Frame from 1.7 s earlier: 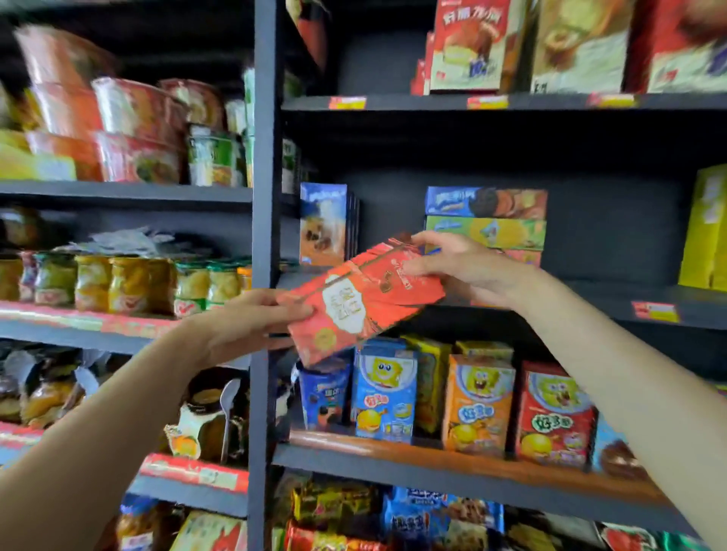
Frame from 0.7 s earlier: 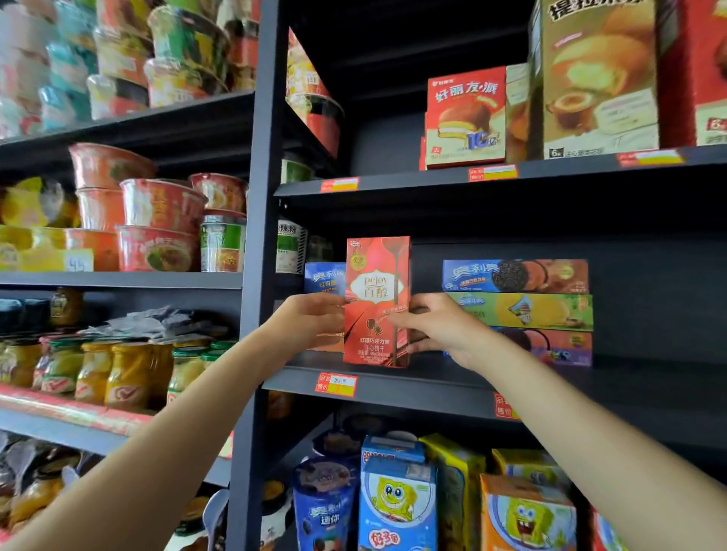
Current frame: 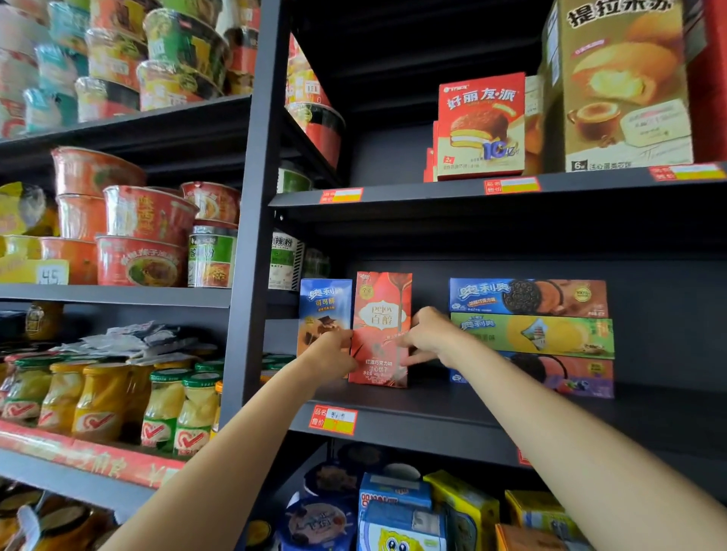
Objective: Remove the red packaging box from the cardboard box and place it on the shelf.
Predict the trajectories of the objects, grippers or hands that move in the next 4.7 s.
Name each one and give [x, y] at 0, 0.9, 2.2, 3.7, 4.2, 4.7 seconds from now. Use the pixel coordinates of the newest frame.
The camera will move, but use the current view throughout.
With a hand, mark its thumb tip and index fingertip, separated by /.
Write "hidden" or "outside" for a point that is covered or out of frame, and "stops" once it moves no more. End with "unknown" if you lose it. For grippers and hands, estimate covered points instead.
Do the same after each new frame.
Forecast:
red Pejoy biscuit boxes (pair): [381, 328] [396, 328] [393, 355] stops
left hand: [351, 367]/[359, 342] [377, 372]/[371, 345] [334, 385]/[349, 353] unknown
right hand: [396, 346]/[400, 337] [409, 346]/[412, 339] [448, 354]/[442, 342] unknown

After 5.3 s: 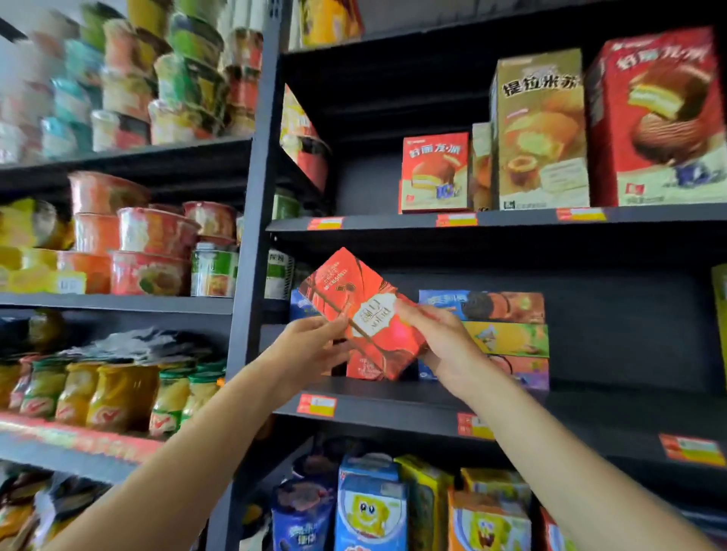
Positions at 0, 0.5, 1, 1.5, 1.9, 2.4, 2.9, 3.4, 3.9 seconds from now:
red Pejoy biscuit box: [363, 312] [371, 320] [387, 300] [399, 326] [374, 312] [387, 323] [374, 335] stops
left hand: [350, 318]/[353, 328] [354, 312]/[365, 309] [336, 324]/[336, 319] [364, 329]/[370, 322] [348, 326]/[352, 329] [324, 330]/[325, 323] [352, 340]/[351, 332] [367, 345]/[352, 323] [373, 343]/[356, 324]
right hand: [390, 305]/[387, 311] [384, 354]/[379, 342] [419, 269]/[428, 263] [390, 266]/[396, 251] [403, 250]/[400, 267] [395, 314]/[403, 307] [386, 326]/[393, 317] [381, 332]/[392, 311] [377, 336]/[382, 319]

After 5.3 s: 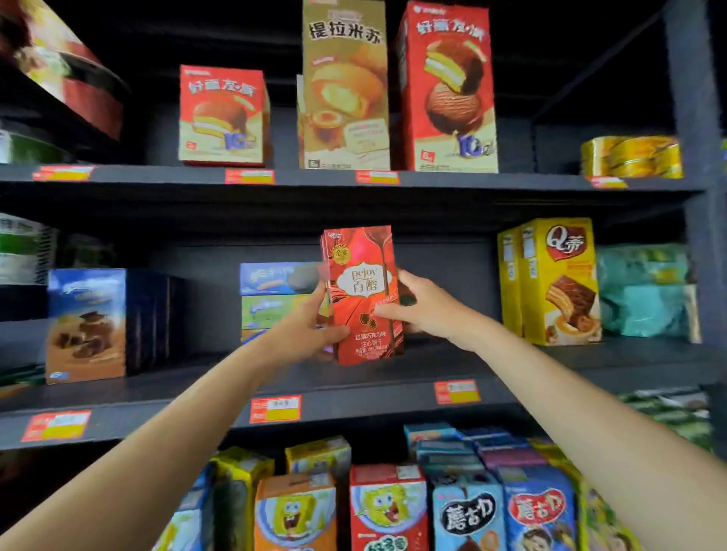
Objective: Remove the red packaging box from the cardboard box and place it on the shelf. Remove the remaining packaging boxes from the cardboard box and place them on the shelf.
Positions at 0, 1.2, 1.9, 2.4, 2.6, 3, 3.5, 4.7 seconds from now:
red Pejoy biscuit boxes (pair): [325, 293] [547, 301] [542, 301] [499, 302] stops
red Pejoy biscuit box: [363, 294] [512, 303] [516, 303] [524, 302] stops
left hand: [349, 329]/[346, 278] [514, 325]/[505, 294] [519, 324]/[509, 298] [490, 309]/[466, 287] [457, 296]/[451, 277] outside unknown
right hand: [368, 308]/[370, 271] [527, 302]/[538, 309] [531, 300]/[542, 314] [524, 291]/[533, 311] [479, 293]/[486, 314] outside unknown

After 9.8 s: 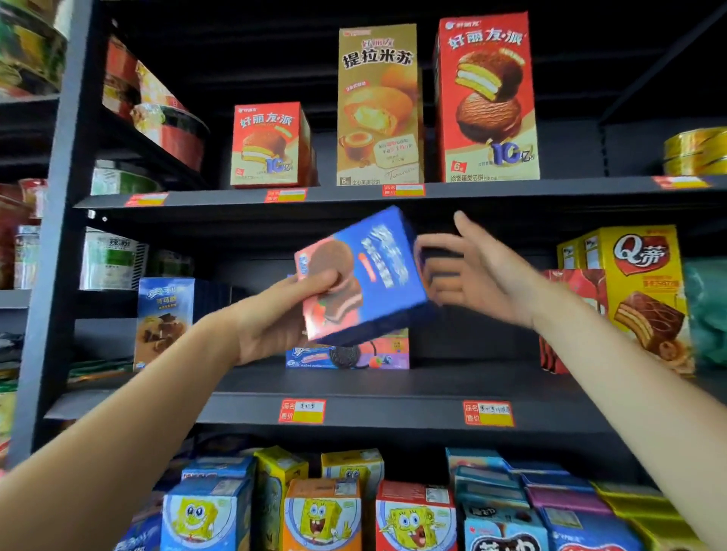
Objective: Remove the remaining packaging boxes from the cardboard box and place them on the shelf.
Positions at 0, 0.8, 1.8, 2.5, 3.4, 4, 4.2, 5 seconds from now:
blue and pink Oreo cake box: [362, 276] [449, 336] [442, 333] stops
long blue and purple Oreo box: hidden hidden hidden hidden hidden outside outside [245, 333]
left hand: [348, 281]/[361, 283] [393, 339]/[397, 331] [319, 352]/[327, 342] unknown
right hand: [442, 216]/[407, 248] [450, 342]/[461, 318] [336, 333]/[329, 312] unknown

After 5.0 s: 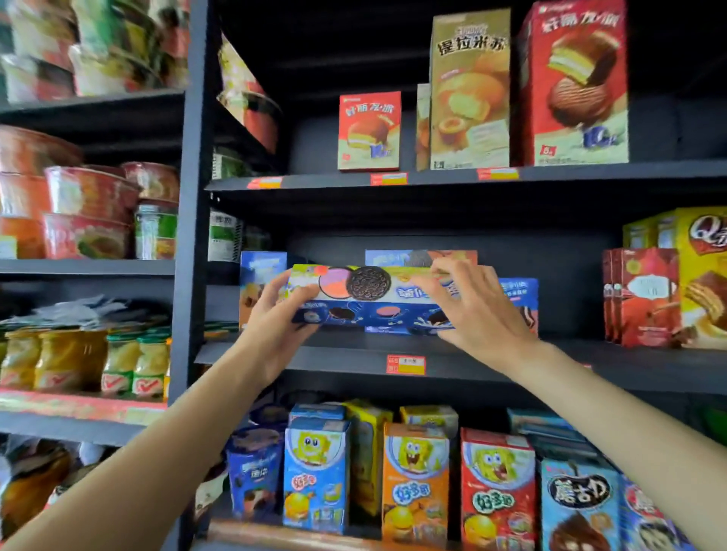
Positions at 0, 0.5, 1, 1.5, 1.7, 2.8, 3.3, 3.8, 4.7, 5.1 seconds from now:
long blue and purple Oreo box: [369, 298] [411, 284] [423, 323] stops
small yellow Q cake box: hidden hidden hidden hidden hidden hidden hidden outside [474, 360] [498, 310]
left hand: [316, 287]/[301, 269] [343, 289]/[350, 295] [359, 323]/[349, 321] [357, 321]/[351, 318] [356, 301]/[352, 300] unknown
right hand: [439, 334]/[417, 275] [450, 278]/[469, 272] [471, 312]/[474, 308] [472, 314]/[473, 311] [462, 297]/[462, 296] unknown

